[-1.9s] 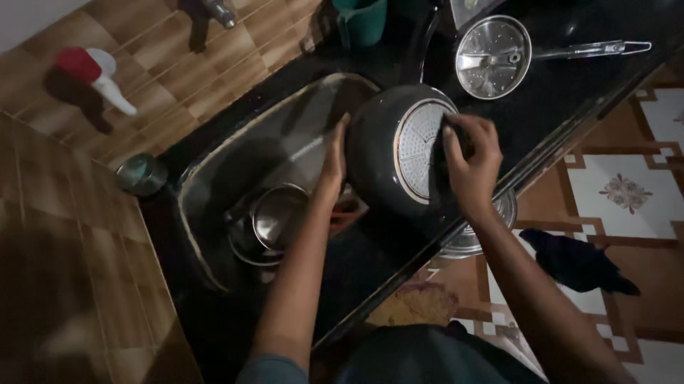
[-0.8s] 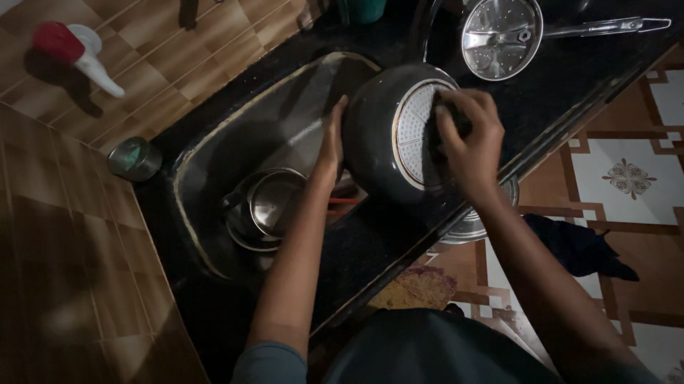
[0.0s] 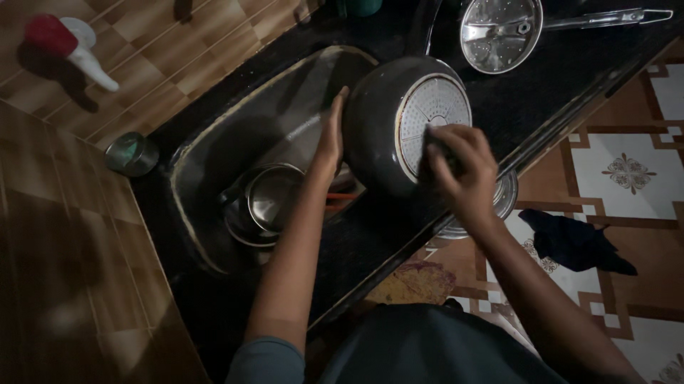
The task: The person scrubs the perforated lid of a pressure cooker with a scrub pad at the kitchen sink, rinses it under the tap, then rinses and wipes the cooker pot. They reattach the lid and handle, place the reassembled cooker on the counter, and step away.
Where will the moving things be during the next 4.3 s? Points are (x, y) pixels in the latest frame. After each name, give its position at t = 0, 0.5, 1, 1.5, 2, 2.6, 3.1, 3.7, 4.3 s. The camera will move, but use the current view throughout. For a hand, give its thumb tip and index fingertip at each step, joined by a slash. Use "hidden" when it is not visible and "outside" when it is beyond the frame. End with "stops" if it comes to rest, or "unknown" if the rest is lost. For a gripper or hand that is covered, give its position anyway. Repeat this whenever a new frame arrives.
dark gray pressure cooker pot: (407, 126) (408, 121) (408, 122) (407, 118) (404, 120) (410, 124) (417, 123) (447, 119) (452, 129)
green scrub pad: (438, 149) (449, 146) (434, 151) (423, 140) (426, 138) (460, 127) (480, 101) (510, 140) (539, 187)
left hand: (338, 94)/(345, 86) (336, 90)/(344, 82) (340, 89)/(345, 84) (336, 90)/(345, 85) (334, 93)/(342, 88) (340, 92)/(345, 87) (358, 83)/(360, 81) (416, 60)/(410, 103) (444, 57)/(451, 81)
right hand: (434, 149)/(433, 131) (443, 145)/(442, 128) (429, 151)/(426, 133) (421, 147)/(419, 127) (424, 140)/(420, 120) (453, 122)/(455, 106) (470, 89)/(476, 75) (502, 128)/(507, 113) (559, 164)/(557, 149)

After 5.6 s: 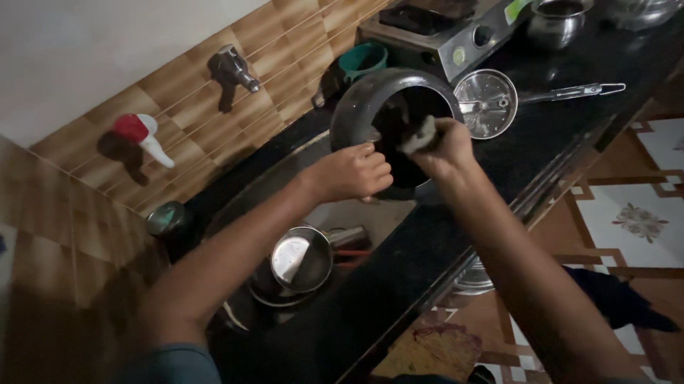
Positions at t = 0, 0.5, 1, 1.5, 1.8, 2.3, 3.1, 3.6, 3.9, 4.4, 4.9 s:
dark gray pressure cooker pot: (395, 128) (412, 130) (415, 143) (445, 176) (448, 177) (446, 178) (453, 181) (455, 182) (453, 176) stops
green scrub pad: (420, 135) (388, 138) (430, 190) hidden hidden hidden hidden hidden hidden hidden hidden
left hand: (366, 202)/(376, 180) (377, 209)/(375, 174) (401, 209)/(394, 177) (412, 194)/(387, 168) (417, 193)/(394, 176) (416, 194)/(396, 174) (423, 179)/(393, 175) (417, 179)/(389, 166) (408, 173)/(396, 146) (409, 164)/(396, 147) (410, 162)/(397, 145)
right hand: (435, 120)/(422, 114) (389, 169)/(372, 147) (443, 215)/(427, 182) (519, 209)/(470, 200) (507, 200)/(473, 199) (497, 202)/(481, 200) (461, 214)/(453, 213) (471, 190)/(469, 185) (446, 181)/(444, 174) (455, 210)/(457, 207) (473, 202)/(478, 197)

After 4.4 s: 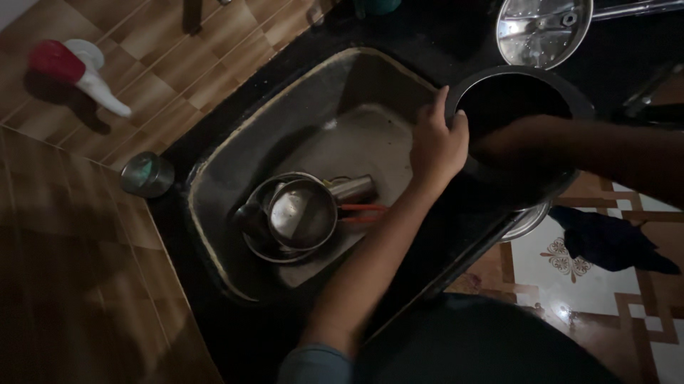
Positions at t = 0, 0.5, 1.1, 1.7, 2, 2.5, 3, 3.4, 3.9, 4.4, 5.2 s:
dark gray pressure cooker pot: (516, 135) (516, 133) (522, 133) (520, 141) (517, 136) (517, 148) (514, 142) (502, 137) (519, 133) (525, 137) (549, 147)
green scrub pad: hidden hidden hidden hidden hidden (502, 139) (500, 146) (496, 143) (511, 158) hidden hidden
left hand: (462, 112)/(443, 86) (463, 109)/(445, 83) (465, 102)/(451, 84) (463, 107)/(453, 89) (462, 105)/(449, 89) (493, 101)/(484, 105) (485, 132)/(458, 80) (488, 158)/(471, 73) (513, 157)/(504, 62) (547, 137)/(524, 63) (561, 125)/(557, 64)
right hand: (494, 165)/(495, 160) (515, 156)/(520, 149) (471, 134)/(472, 131) (477, 134)/(478, 131) (500, 162)/(499, 158) (517, 159)/(520, 126) (530, 163)/(526, 130) (521, 152)/(516, 133) (532, 164)/(521, 142) (533, 164)/(522, 147) (509, 126)/(529, 113)

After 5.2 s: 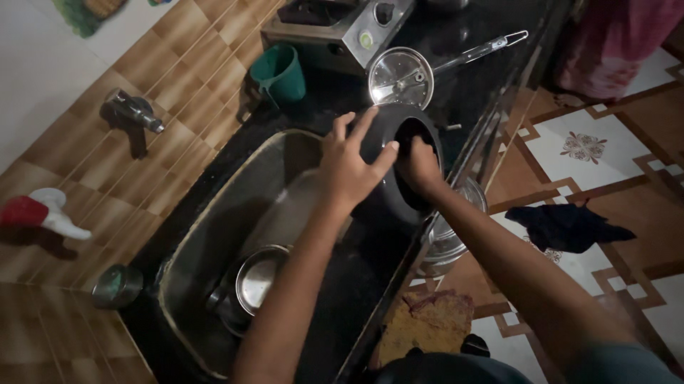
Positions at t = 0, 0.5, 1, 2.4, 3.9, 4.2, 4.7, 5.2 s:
dark gray pressure cooker pot: (395, 165) (398, 161) (402, 161) (404, 155) (399, 156) stops
left hand: (393, 149)/(375, 110) (405, 152)/(386, 108) (418, 151)/(398, 107) (426, 156)/(406, 109) (422, 150)/(397, 106) stops
right hand: (398, 154)/(409, 141) (404, 178)/(393, 162) (411, 154)/(403, 157) (427, 132)/(413, 128) (408, 148)/(405, 145) (404, 154)/(401, 154) (422, 121)/(403, 117) (413, 127)/(410, 126)

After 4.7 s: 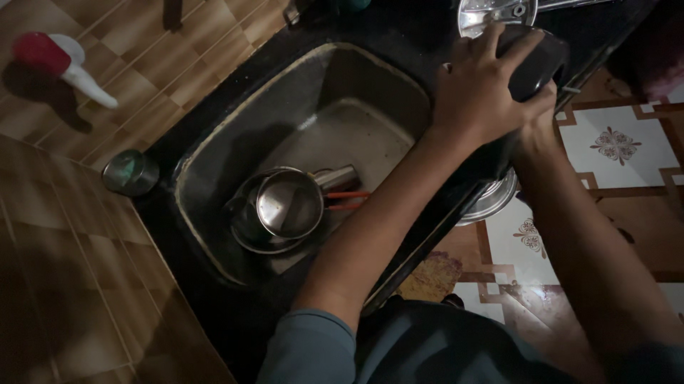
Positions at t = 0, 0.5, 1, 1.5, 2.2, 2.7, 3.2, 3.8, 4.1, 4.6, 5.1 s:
left hand: (544, 95)/(534, 31) (539, 96)/(529, 30) (541, 96)/(534, 33) (542, 97)/(534, 32) (536, 81)/(529, 33) (542, 86)/(536, 31) (528, 107)/(529, 33) (535, 96)/(534, 30) (539, 98)/(543, 31) (543, 101)/(548, 32) (517, 102)/(496, 17)
right hand: (535, 65)/(512, 55) (509, 73)/(502, 72) (503, 84)/(500, 82) (494, 100)/(483, 111) (515, 93)/(498, 94) (476, 127)/(462, 130) (496, 95)/(482, 91) (484, 102)/(488, 90) (465, 139)/(454, 141) (494, 91)/(473, 101) (524, 98)/(510, 101)

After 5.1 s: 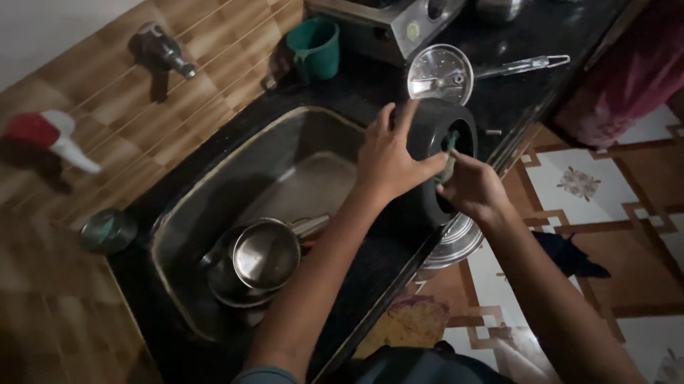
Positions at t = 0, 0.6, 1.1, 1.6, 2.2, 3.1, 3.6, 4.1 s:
dark gray pressure cooker pot: (427, 162) (358, 206) (262, 221) (227, 219) (216, 229) (243, 163) (239, 137) (223, 138)
green scrub pad: (449, 155) (362, 178) (184, 194) (12, 229) (37, 236) stops
chrome tap with lever handle: (164, 50) (164, 50) (164, 50) (164, 50) (164, 50) (164, 50) (164, 69) (179, 72)
left hand: (442, 159)/(413, 93) (328, 204)/(301, 193) (225, 232)/(218, 231) (198, 232)/(191, 233) (174, 244)/(162, 238) (140, 105)/(119, 96) (123, 40)/(129, 32) (145, 34)/(128, 23)
right hand: (457, 153)/(445, 156) (380, 163)/(362, 166) (200, 165)/(200, 178) (48, 213)/(51, 205) (227, 165)/(212, 164) (296, 149)/(310, 147) (295, 144)/(310, 149) (276, 144)/(290, 145)

